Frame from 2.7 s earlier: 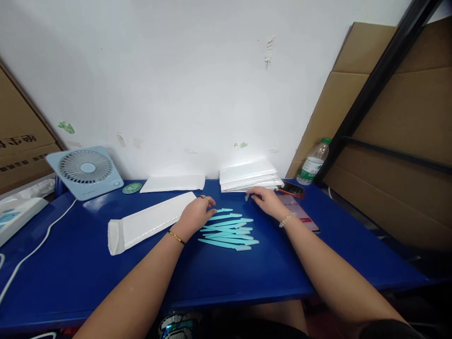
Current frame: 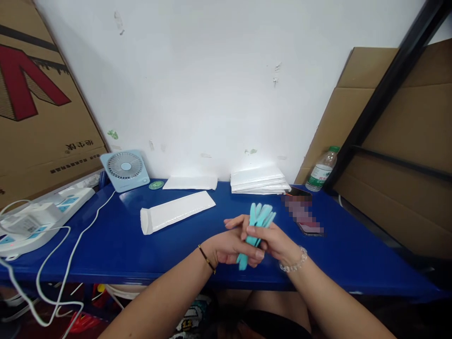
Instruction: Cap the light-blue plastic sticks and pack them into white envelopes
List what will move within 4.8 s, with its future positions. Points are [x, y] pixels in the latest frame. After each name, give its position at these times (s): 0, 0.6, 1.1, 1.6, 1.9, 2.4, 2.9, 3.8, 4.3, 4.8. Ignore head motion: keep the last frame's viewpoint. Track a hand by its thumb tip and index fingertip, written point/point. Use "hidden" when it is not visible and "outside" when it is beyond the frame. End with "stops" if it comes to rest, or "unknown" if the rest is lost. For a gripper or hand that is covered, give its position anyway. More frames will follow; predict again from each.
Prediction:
white padded envelope: [177, 211] [187, 212] [213, 187] [229, 202] [234, 191] [233, 198] [226, 197] [253, 166] [249, 169] [249, 169]
white padded envelope: [191, 183] [191, 183] [191, 183] [191, 183] [191, 183] [191, 183] [191, 183] [191, 183] [186, 183] [207, 192]
bunch of light-blue plastic sticks: [255, 234] [267, 210] [257, 198] [267, 201] [300, 169] [259, 160] hidden hidden hidden hidden
left hand: [264, 262]/[258, 257] [198, 201]/[191, 201] [197, 185]/[196, 185] [232, 218]/[235, 186] [237, 203]/[237, 186] [245, 198]/[240, 178] [224, 194]/[234, 183] [200, 185]/[199, 185] [195, 187]/[195, 189] [199, 177]/[195, 176]
right hand: [249, 228]/[244, 237] [254, 208]/[254, 209] [244, 195]/[249, 200] [254, 201]/[263, 204] [295, 155]/[288, 166] [243, 157]/[240, 164] [235, 169]/[232, 166] [275, 164]/[280, 163] [209, 187]/[207, 187] [237, 216]/[236, 193]

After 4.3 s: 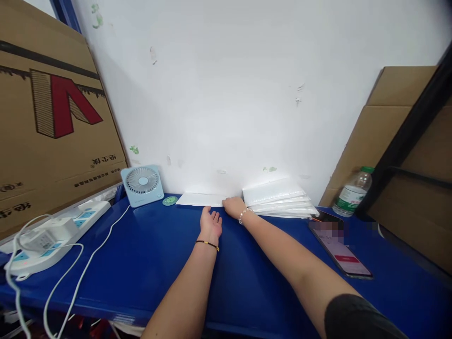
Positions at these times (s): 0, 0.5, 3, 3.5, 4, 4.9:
white padded envelope: [202, 200] [226, 213] [190, 239] [190, 239] [188, 242] [182, 250]
stack of white envelopes: [278, 202] [278, 202] [221, 195] [226, 193] stops
left hand: [212, 205]/[211, 207] [218, 196]/[213, 194] [206, 206]/[195, 198] [209, 208]/[197, 197] unknown
right hand: [226, 205]/[224, 205] [260, 244]/[257, 216] [242, 188]/[240, 194] [265, 232]/[263, 229] [276, 235]/[276, 235] [256, 235]/[257, 233]

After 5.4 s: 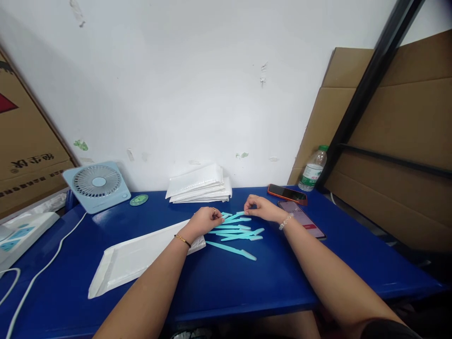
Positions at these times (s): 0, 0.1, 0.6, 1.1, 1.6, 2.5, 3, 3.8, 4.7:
left hand: [226, 220]/[221, 223] [226, 221]/[222, 224] [232, 221]/[227, 223] [222, 216]/[221, 215] [224, 219]/[223, 223] [223, 217]/[222, 221] [216, 217]/[216, 216] [223, 222]/[221, 220] [230, 223]/[227, 224]
right hand: [245, 212]/[246, 213] [247, 212]/[249, 213] [241, 217]/[243, 217] [248, 215]/[249, 213] [245, 217]/[248, 217] [246, 216]/[248, 218] [245, 217]/[246, 216] [246, 225]/[248, 223] [257, 237]/[258, 233]

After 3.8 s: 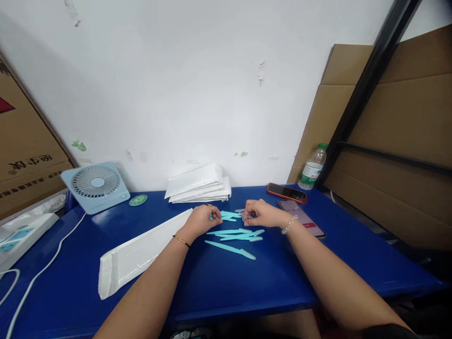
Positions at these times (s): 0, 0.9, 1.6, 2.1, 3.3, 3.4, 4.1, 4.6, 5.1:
light-blue plastic stick: [240, 237] [240, 237] [236, 239] [227, 218] hidden hidden hidden hidden hidden
light-blue plastic stick: hidden hidden hidden hidden [227, 217] [227, 217] [230, 216] [230, 238] [230, 238]
small clear plastic cap: hidden hidden hidden hidden [247, 206] [245, 208] [238, 214] [243, 239] [243, 239]
left hand: [222, 222]/[220, 219] [229, 222]/[226, 223] [225, 223]/[224, 218] [222, 220]/[220, 221] [224, 214]/[225, 224] [225, 214]/[226, 224] [227, 217]/[229, 227] [222, 227]/[221, 227] [219, 225]/[218, 228]
right hand: [246, 224]/[247, 222] [257, 237]/[257, 232] [256, 242]/[257, 236] [251, 219]/[252, 217] [248, 200]/[251, 207] [246, 202]/[250, 209] [240, 215]/[239, 213] [250, 231]/[249, 230] [254, 222]/[250, 223]

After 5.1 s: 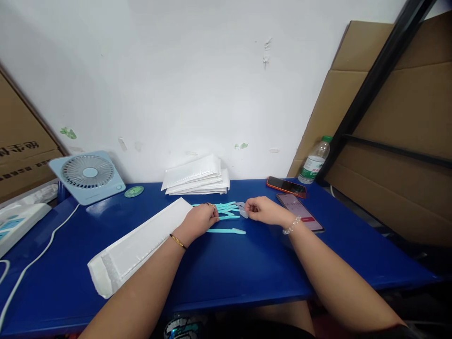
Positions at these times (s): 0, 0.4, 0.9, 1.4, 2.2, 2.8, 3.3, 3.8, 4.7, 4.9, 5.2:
light-blue plastic stick: [227, 218] [228, 217] [229, 221] [228, 227] stops
light-blue plastic stick: hidden hidden hidden [221, 201] [212, 206] [227, 209] [237, 211] [222, 207] hidden hidden hidden
left hand: [216, 218]/[215, 221] [218, 218]/[217, 220] [222, 222]/[220, 224] [216, 213]/[215, 212] [212, 202]/[228, 219] unknown
right hand: [252, 215]/[248, 216] [249, 215]/[245, 217] [247, 220]/[243, 223] [244, 215]/[245, 215] [247, 216]/[242, 216] [247, 216]/[247, 217] [249, 201]/[249, 203] [243, 206]/[242, 206] [255, 218]/[256, 218] [250, 211]/[249, 211] [244, 213]/[244, 214]

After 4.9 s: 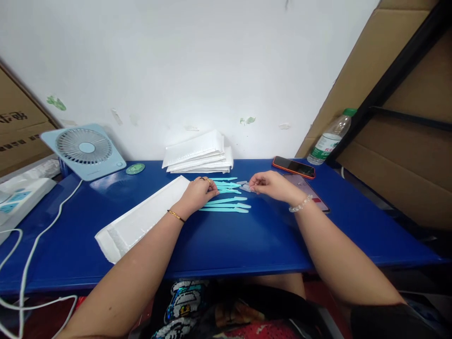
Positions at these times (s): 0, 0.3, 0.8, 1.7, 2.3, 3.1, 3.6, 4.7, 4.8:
light-blue plastic stick: [226, 190] [229, 191] [231, 199] [228, 199] hidden hidden hidden hidden hidden
light-blue plastic stick: hidden hidden hidden hidden [223, 184] [226, 180] [229, 181] [231, 192] [231, 192]
left hand: [219, 192]/[215, 194] [222, 192]/[218, 193] [226, 196]/[223, 198] [216, 189]/[213, 192] [215, 187]/[217, 185] [218, 182]/[216, 188] [220, 183]/[218, 190] [222, 193]/[223, 193] [221, 189]/[223, 186]
right hand: [252, 190]/[251, 190] [246, 191]/[246, 192] [246, 196]/[245, 198] [249, 187]/[247, 190] [259, 187]/[257, 187] [253, 178]/[251, 177] [252, 181]/[250, 178] [255, 187]/[254, 187] [255, 189]/[253, 188]

